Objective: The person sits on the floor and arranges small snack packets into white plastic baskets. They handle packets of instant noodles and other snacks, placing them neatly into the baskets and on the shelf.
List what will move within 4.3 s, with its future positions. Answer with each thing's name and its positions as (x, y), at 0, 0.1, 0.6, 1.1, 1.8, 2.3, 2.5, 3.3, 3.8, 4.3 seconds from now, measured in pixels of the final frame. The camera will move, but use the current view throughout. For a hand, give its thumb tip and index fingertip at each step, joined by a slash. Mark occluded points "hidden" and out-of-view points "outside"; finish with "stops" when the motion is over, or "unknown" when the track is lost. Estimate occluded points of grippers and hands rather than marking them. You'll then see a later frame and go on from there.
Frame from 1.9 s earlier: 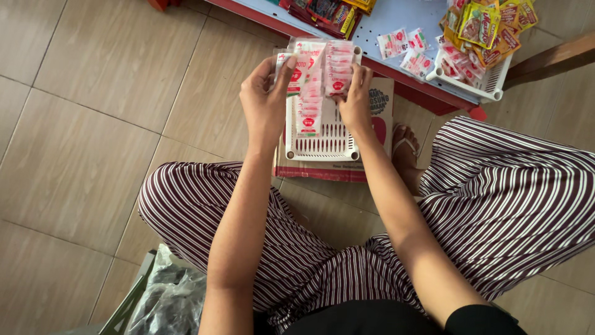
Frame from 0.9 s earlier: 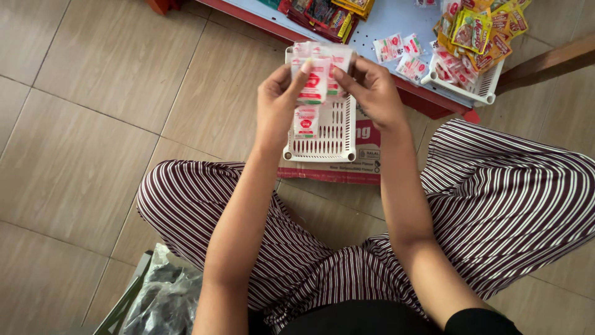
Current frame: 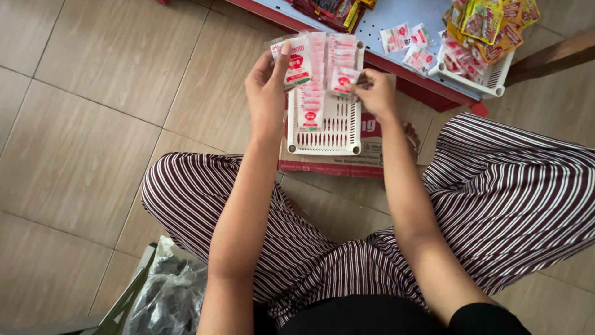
red and white seasoning sachet: (295, 62) (296, 62) (299, 62) (299, 61) (337, 68) (357, 68) (349, 83) (343, 75) (339, 59) (336, 58)
left hand: (284, 51)/(294, 50) (286, 53)/(296, 52) (289, 51)/(299, 49) (289, 52)/(298, 50) (327, 74)/(328, 58) (313, 66)/(318, 60) (309, 66)/(316, 63) (322, 81)/(312, 59) (333, 83)/(330, 83) (329, 79)/(327, 68)
right hand: (344, 85)/(349, 81) (342, 85)/(347, 81) (332, 95)/(353, 61) (333, 96)/(359, 52) (342, 64)/(345, 67) (355, 73)/(360, 73) (348, 87)/(352, 84) (347, 78)/(350, 75) (345, 90)/(347, 68) (344, 85)/(342, 65)

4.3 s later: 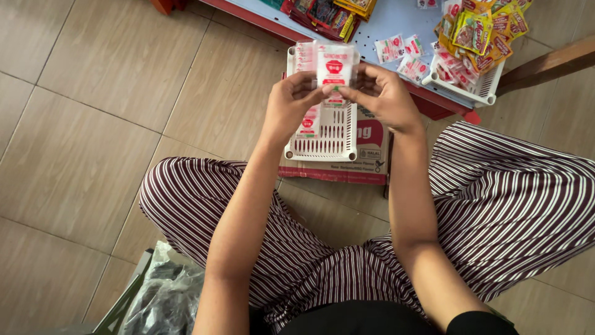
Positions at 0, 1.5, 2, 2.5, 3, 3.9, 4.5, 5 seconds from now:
red and white seasoning sachet: (335, 67) (338, 76) (340, 81) (347, 81) (337, 100) stops
red and white seasoning sachet: (390, 48) (390, 48) (390, 48) (390, 48) (390, 48) (390, 48) (384, 50) (326, 68)
red and white seasoning sachet: (414, 68) (414, 68) (414, 68) (414, 68) (414, 68) (414, 68) (382, 80) (345, 93)
left hand: (329, 87)/(328, 77) (325, 81)/(326, 70) (330, 85)/(331, 71) (316, 75)/(317, 55) (308, 68)/(315, 63) (306, 67)/(315, 69) (308, 68)/(318, 70) (323, 76)/(321, 65)
right hand: (344, 93)/(342, 74) (345, 90)/(345, 83) (346, 83)/(345, 79) (355, 80)/(356, 76) (341, 98)/(345, 98) (371, 70)/(394, 41) (392, 70)/(388, 59) (349, 73)/(347, 58)

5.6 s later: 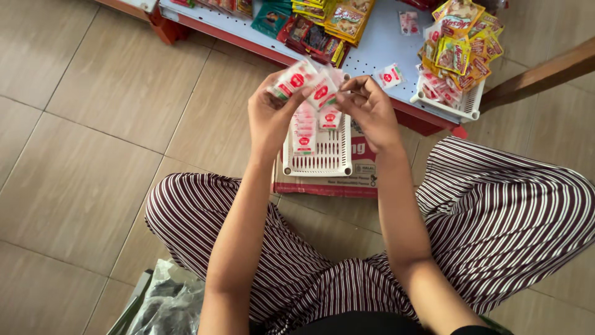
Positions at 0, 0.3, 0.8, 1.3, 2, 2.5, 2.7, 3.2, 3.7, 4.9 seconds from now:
red and white seasoning sachet: (294, 81) (299, 92) (306, 98) (287, 79) (299, 84) (327, 91) (335, 115) (330, 123) stops
red and white seasoning sachet: (322, 91) (318, 104) (322, 107) (332, 113) (330, 117) (330, 117) hidden hidden hidden hidden
red and white seasoning sachet: (389, 76) (389, 76) (389, 76) (389, 76) (389, 76) (389, 76) (389, 76) (389, 76) (389, 76) (332, 83)
left hand: (308, 90)/(300, 73) (315, 97)/(308, 77) (317, 104)/(313, 89) (295, 84)/(291, 81) (302, 88)/(300, 92) (308, 89)/(309, 80) (295, 84)/(299, 79) (295, 85)/(305, 83) (295, 87)/(306, 88) (321, 98)/(321, 79)
right hand: (339, 97)/(345, 87) (332, 105)/(331, 99) (332, 105)/(333, 97) (337, 114)/(341, 109) (330, 110)/(339, 99) (339, 95)/(340, 89) (341, 111)/(343, 108) (334, 121)/(340, 116) (328, 121)/(340, 99) (339, 82)/(350, 65)

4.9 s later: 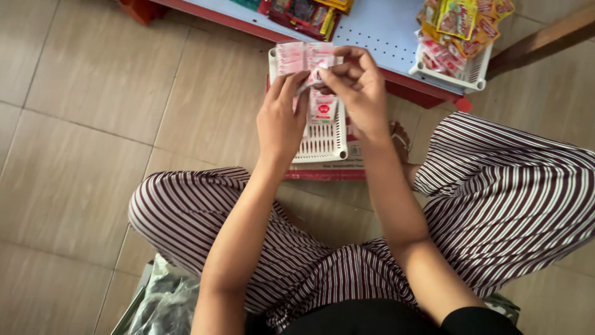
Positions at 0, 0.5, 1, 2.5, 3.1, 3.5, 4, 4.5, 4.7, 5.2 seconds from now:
red and white seasoning sachet: (316, 77) (322, 95) (322, 120) (316, 113) (316, 113) (316, 113) (316, 113) (316, 113) hidden hidden
red and white seasoning sachet: hidden hidden hidden (370, 25) (308, 89) (311, 93) (310, 91) (317, 96) (314, 111) (310, 115)
left hand: (307, 92)/(305, 72) (297, 85)/(298, 77) (273, 75)/(289, 77) (310, 90)/(312, 78) (312, 107)/(315, 91) (315, 111)/(304, 88) (290, 95)/(291, 83) (273, 90)/(279, 87) stops
right hand: (324, 74)/(335, 53) (336, 94)/(334, 86) (326, 118)/(328, 111) (378, 21)/(378, 20) (335, 78)/(322, 70) (343, 68)/(324, 57) (333, 80)/(326, 52) (323, 89)/(323, 85) (315, 109)/(315, 104) (312, 110)/(317, 100)

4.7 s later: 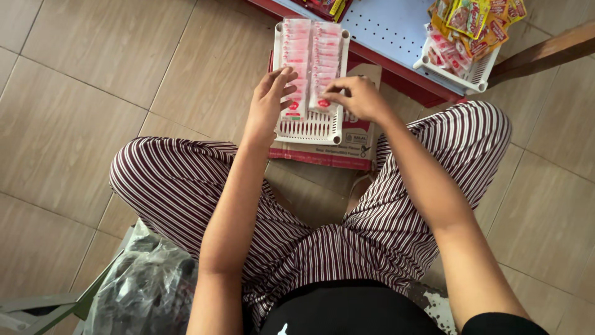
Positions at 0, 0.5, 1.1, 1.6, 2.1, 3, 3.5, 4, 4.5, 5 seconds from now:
bunch of red and white sachets: (449, 53) (449, 53) (449, 53) (449, 53) (433, 45) (486, 22) (423, 29) (356, 61) (337, 64) (328, 63)
left hand: (284, 74)/(290, 70) (282, 72)/(294, 71) (277, 73)/(293, 77) (343, 84)/(342, 56) (386, 94)/(388, 65) (384, 104)/(387, 77) (356, 78)/(351, 61) (311, 62)/(323, 56) (329, 72)/(315, 62) (322, 74)/(305, 55)
right hand: (324, 98)/(323, 93) (319, 99)/(325, 90) (322, 95)/(330, 85) (442, 52)/(455, 33) (431, 65)/(434, 41) (498, 24)/(503, 13) (435, 34)/(436, 24) (371, 64)/(367, 45) (342, 72)/(340, 54) (337, 78)/(328, 63)

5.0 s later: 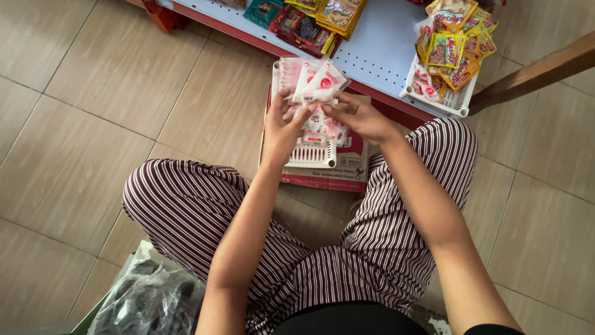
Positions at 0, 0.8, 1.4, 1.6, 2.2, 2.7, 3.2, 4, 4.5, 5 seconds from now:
bunch of red and white sachets: (318, 98) (288, 87) (317, 105) (315, 105) (270, 78) (262, 80) (295, 82) (300, 90) (295, 83) (299, 77)
red and white seasoning sachet: hidden hidden (302, 150) (302, 150) (297, 150) (326, 100) (336, 91) (335, 94) (328, 99) (327, 104)
left hand: (313, 107)/(298, 90) (282, 92)/(274, 92) (308, 105)/(304, 102) (319, 114)/(300, 102) (273, 89)/(256, 82) (262, 89)/(253, 91) (310, 104)/(288, 93) (314, 106)/(295, 100) (309, 103)/(288, 90) (311, 100)/(287, 79)
right hand: (328, 110)/(319, 96) (347, 104)/(345, 96) (339, 97)/(341, 85) (331, 104)/(333, 91) (320, 157)/(303, 148) (339, 102)/(334, 95) (331, 103)/(342, 87) (329, 102)/(338, 88) (329, 118)/(329, 95) (330, 117)/(327, 107)

